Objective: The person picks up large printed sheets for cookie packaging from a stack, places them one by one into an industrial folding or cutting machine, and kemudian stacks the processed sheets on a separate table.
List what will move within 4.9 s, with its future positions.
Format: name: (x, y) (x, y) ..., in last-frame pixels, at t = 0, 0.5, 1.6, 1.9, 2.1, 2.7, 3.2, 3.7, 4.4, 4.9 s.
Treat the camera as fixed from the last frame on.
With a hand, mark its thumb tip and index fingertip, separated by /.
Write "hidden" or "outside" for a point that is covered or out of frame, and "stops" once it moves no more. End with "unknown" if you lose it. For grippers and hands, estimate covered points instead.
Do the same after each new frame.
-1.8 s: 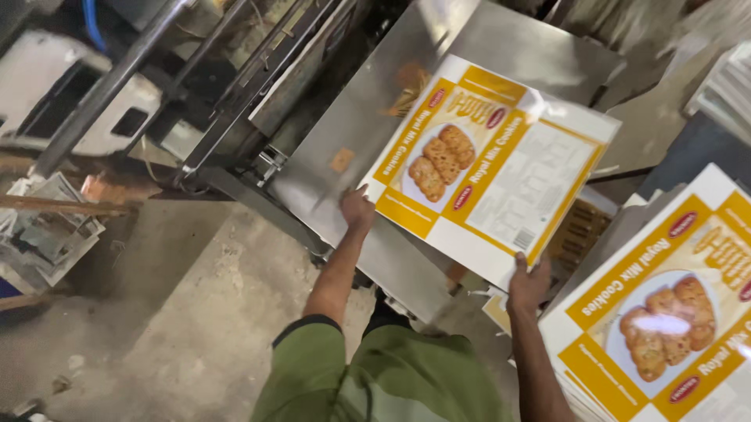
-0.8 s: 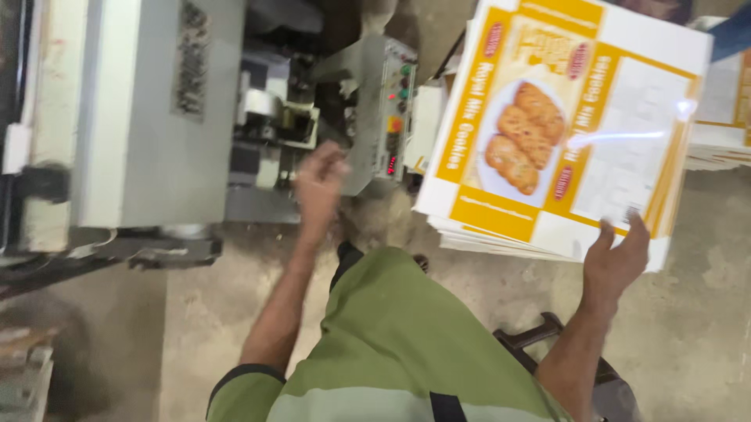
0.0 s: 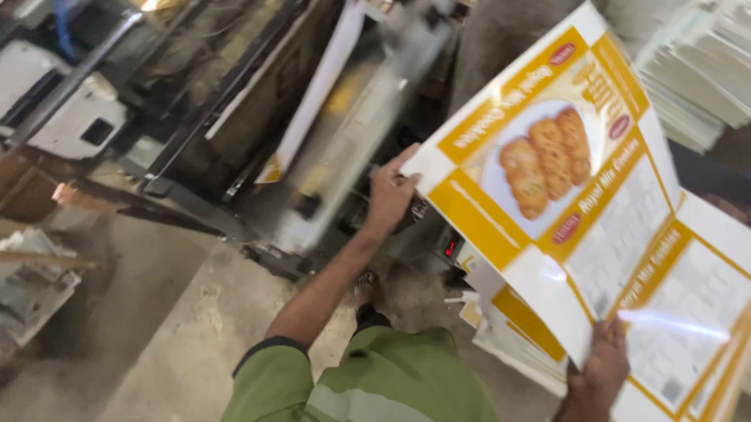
printed cookie box sheet: (561, 188) (412, 145) hidden hidden hidden hidden hidden hidden hidden hidden
printed cookie box sheet: (669, 311) (669, 311) (634, 262) (611, 250) (561, 161) (410, 141) (332, 92) (332, 92) (332, 92) hidden
printed cookie box sheet: hidden hidden hidden (655, 297) (655, 297) (655, 297) (655, 297) (635, 245) (523, 131) (420, 144)
left hand: (420, 178)/(417, 150) (314, 185)/(313, 174) (494, 266)/(488, 250) (489, 212)/(491, 188) (433, 160)/(431, 132) (312, 177)/(310, 164) (277, 122)/(279, 113) (510, 262)/(500, 237) (388, 142)/(385, 121) (316, 169)/(315, 158)
right hand: (603, 323)/(609, 312) (445, 219)/(458, 214) (587, 366)/(619, 373) (639, 373)/(653, 373) (602, 312)/(594, 296) (442, 220)/(453, 215) (440, 205)/(452, 182) (602, 345)/(638, 359) (543, 266)/(570, 239) (445, 204)/(456, 198)

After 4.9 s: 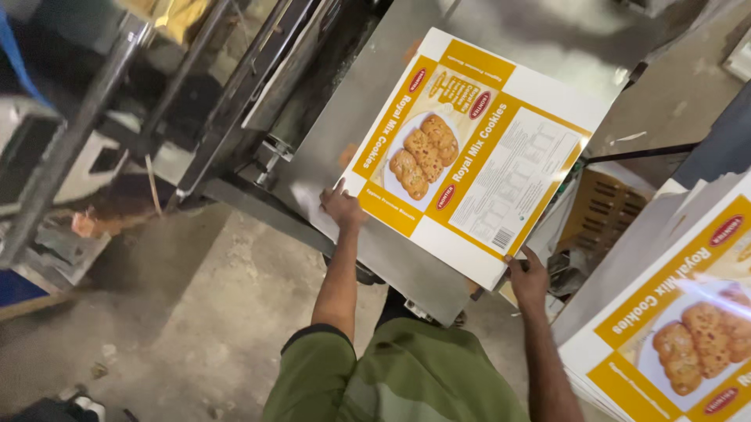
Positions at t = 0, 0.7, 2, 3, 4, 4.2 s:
printed cookie box sheet: (472, 158) hidden outside hidden hidden hidden
printed cookie box sheet: (695, 322) (716, 293) (483, 151) hidden (423, 9) hidden
printed cookie box sheet: hidden hidden (713, 316) outside (516, 126) (470, 130)
left hand: (349, 193)/(346, 179) (414, 214)/(420, 205) (361, 189)/(361, 174) (564, 287)/(554, 260) (379, 169)/(382, 155) (354, 169)/(354, 157)
right hand: (509, 258)/(521, 247) (676, 366)/(726, 373) (527, 240)/(546, 229) (709, 410)/outside (562, 238)/(585, 227) (509, 225)/(524, 216)

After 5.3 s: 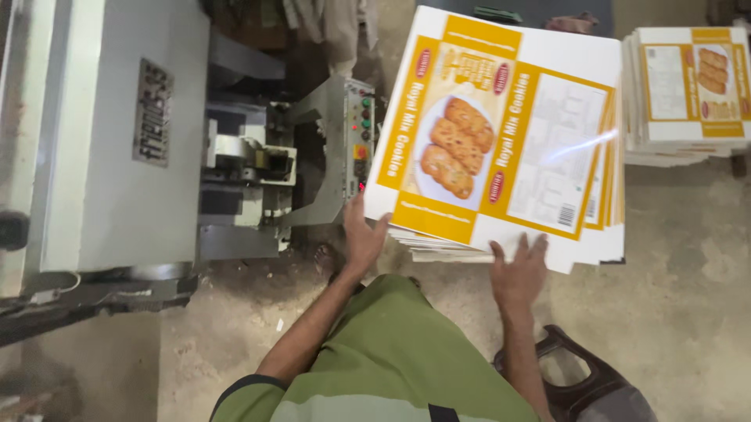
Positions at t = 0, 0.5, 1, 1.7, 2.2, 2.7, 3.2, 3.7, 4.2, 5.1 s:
printed cookie box sheet: (499, 135) (413, 100) (271, 113) hidden hidden hidden (138, 6) hidden hidden hidden
printed cookie box sheet: hidden (550, 155) (550, 155) (550, 155) (482, 127) (380, 74) (255, 103) (211, 108) (181, 102) (108, 87)
printed cookie box sheet: hidden hidden hidden hidden hidden (554, 150) (554, 150) (554, 150) (476, 136) (290, 63)
left hand: (388, 216)/(372, 196) (257, 147)/(241, 115) (180, 194)/(173, 182) (100, 174)/(100, 161) (377, 208)/(359, 181) (254, 129)/(241, 92) (180, 187)/(172, 177) (117, 186)/(111, 179) (352, 189)/(340, 174) (193, 149)/(180, 130)
right hand: (500, 249)/(531, 240) (482, 238)/(491, 211) (320, 162)/(335, 148) (361, 167)/(369, 147) (469, 215)/(496, 207) (458, 222)/(466, 193) (313, 160)/(325, 145) (260, 155)/(267, 139) (481, 219)/(514, 211) (364, 140)/(370, 126)

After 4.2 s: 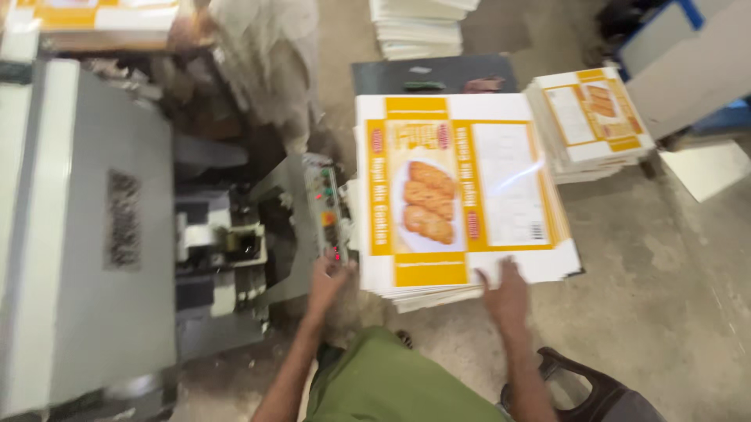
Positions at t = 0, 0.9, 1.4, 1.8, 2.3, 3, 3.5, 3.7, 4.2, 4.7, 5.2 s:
printed cookie box sheet: (155, 200) (77, 202) hidden hidden hidden hidden hidden hidden hidden hidden hidden
printed cookie box sheet: (458, 191) (269, 149) (229, 187) (114, 202) (114, 202) (114, 202) hidden hidden hidden hidden hidden
printed cookie box sheet: hidden (443, 181) (443, 181) (443, 181) (447, 184) (273, 129) (227, 178) (211, 181) (173, 184) (125, 188) (58, 193)
printed cookie box sheet: hidden hidden hidden hidden hidden (431, 174) (431, 174) (431, 174) (439, 150) (414, 153) (258, 119)
left hand: (349, 262)/(334, 248) (175, 248)/(160, 232) (147, 285)/(143, 279) (45, 262)/(40, 252) (368, 258)/(345, 240) (160, 228)/(136, 209) (150, 270)/(142, 261) (121, 272)/(116, 274) (220, 218)/(217, 207) (321, 205)/(313, 187) (159, 218)/(143, 203)
right hand: (479, 269)/(507, 256) (357, 215)/(360, 199) (280, 229)/(291, 217) (335, 220)/(347, 196) (466, 264)/(491, 255) (383, 203)/(388, 192) (291, 217)/(298, 205) (257, 217)/(265, 206) (471, 220)/(500, 211) (483, 238)/(512, 226) (349, 178)/(355, 166)

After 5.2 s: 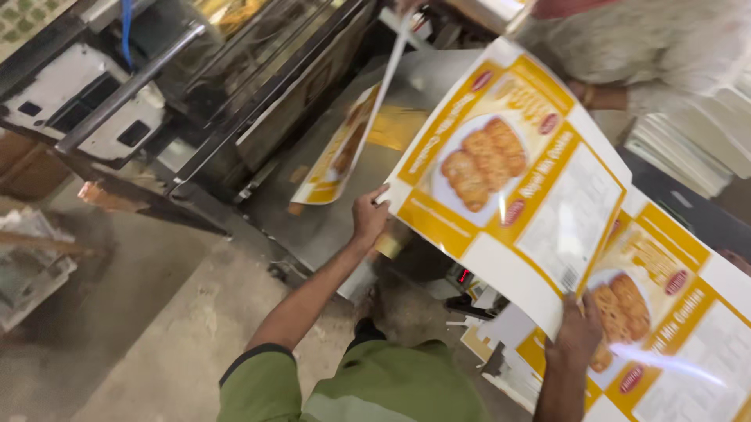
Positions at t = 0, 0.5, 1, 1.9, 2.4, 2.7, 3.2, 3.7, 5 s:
printed cookie box sheet: (516, 182) (441, 189) hidden hidden (433, 76) hidden hidden hidden hidden
printed cookie box sheet: (657, 328) (657, 328) (656, 318) (610, 243) (449, 187) (447, 186) hidden hidden hidden
printed cookie box sheet: hidden hidden hidden (652, 348) (652, 348) (652, 348) (629, 306) (617, 296) (432, 185)
left hand: (390, 202)/(388, 184) (338, 207)/(338, 196) (346, 174)/(352, 164) (512, 210)/(514, 180) (348, 200)/(349, 188) (342, 202)/(341, 193) (368, 174)/(373, 167) (527, 302)/(526, 284) (340, 189)/(334, 190)
right hand: (569, 297)/(577, 286) (476, 261)/(483, 254) (589, 328)/(615, 327) (642, 393)/(647, 374) (482, 249)/(499, 244) (478, 256)/(488, 252) (610, 345)/(643, 347) (633, 420)/(650, 421) (462, 224)/(468, 215)

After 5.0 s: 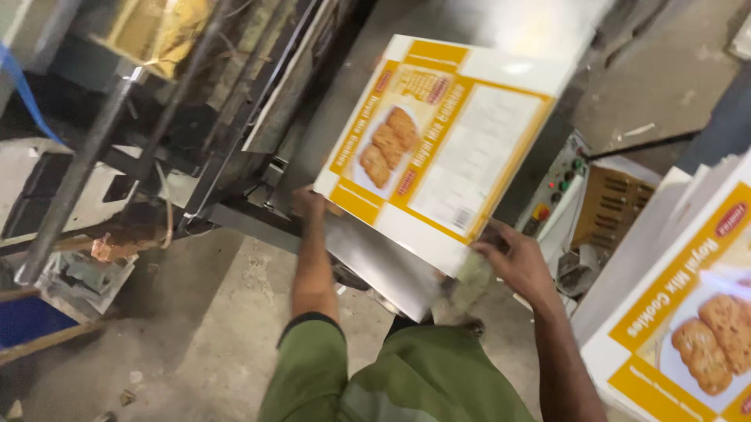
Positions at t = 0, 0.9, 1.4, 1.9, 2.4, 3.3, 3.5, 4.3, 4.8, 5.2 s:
printed cookie box sheet: (432, 147) (388, 153) (335, 160) hidden hidden hidden hidden hidden hidden hidden
printed cookie box sheet: (698, 322) outside (695, 224) (448, 124) (356, 102) (356, 102) (356, 102) hidden hidden hidden
printed cookie box sheet: hidden hidden (723, 263) (723, 263) (723, 263) (714, 233) (665, 119) (430, 108) hidden hidden
printed cookie box sheet: hidden hidden hidden hidden hidden hidden (746, 252) (746, 252) (737, 216) (732, 213)
left hand: (321, 184)/(315, 186) (596, 316)/(584, 283) (469, 209)/(461, 170) (333, 181)/(329, 168) (292, 146)/(294, 131) (655, 269)/(662, 227) (523, 204)/(520, 160) (309, 160)/(308, 155) (459, 184)/(459, 169) (607, 280)/(602, 250)
right hand: (479, 249)/(485, 227) (690, 391)/(721, 391) (690, 383)/(731, 363) (504, 217)/(516, 203) (572, 245)/(580, 223) (726, 350)/(749, 337) (723, 345)/(728, 316) (483, 184)/(494, 174) (744, 341)/outside (735, 364)/outside

